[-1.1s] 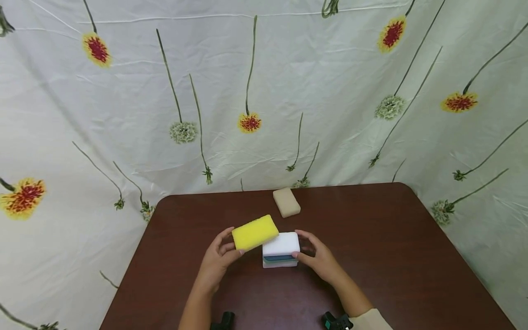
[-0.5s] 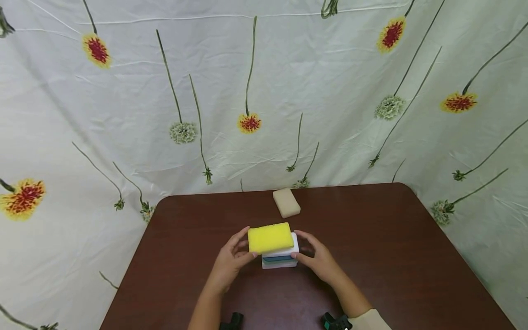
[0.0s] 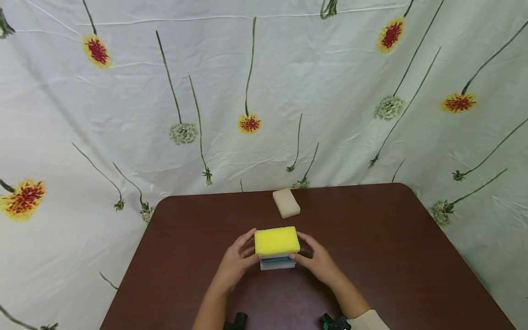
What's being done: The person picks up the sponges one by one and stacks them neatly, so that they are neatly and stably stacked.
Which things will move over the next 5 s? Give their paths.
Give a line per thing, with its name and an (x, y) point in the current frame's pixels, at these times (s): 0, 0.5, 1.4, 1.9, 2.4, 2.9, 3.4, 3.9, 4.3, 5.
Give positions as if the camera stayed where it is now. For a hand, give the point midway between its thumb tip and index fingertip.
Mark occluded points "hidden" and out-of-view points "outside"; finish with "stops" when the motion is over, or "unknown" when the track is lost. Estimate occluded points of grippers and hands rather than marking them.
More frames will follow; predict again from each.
right hand: (281, 243) (282, 242) (283, 237) (290, 223) (291, 217) (287, 213) (285, 210) stops

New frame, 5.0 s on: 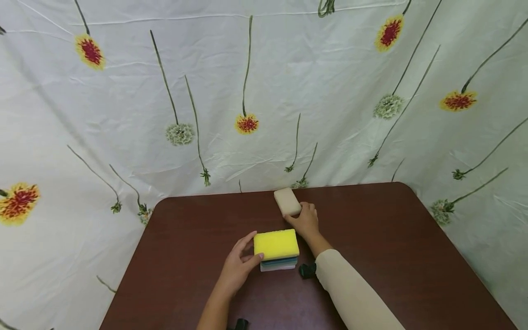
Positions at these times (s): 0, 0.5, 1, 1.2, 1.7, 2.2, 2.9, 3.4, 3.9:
beige sponge: (287, 203) (289, 203) (292, 207) (294, 207) (298, 210) (297, 214) (281, 235) stops
right hand: (282, 208) (284, 209) (290, 211) (294, 213) (299, 214) (302, 217) (286, 231) (284, 235) (283, 236)

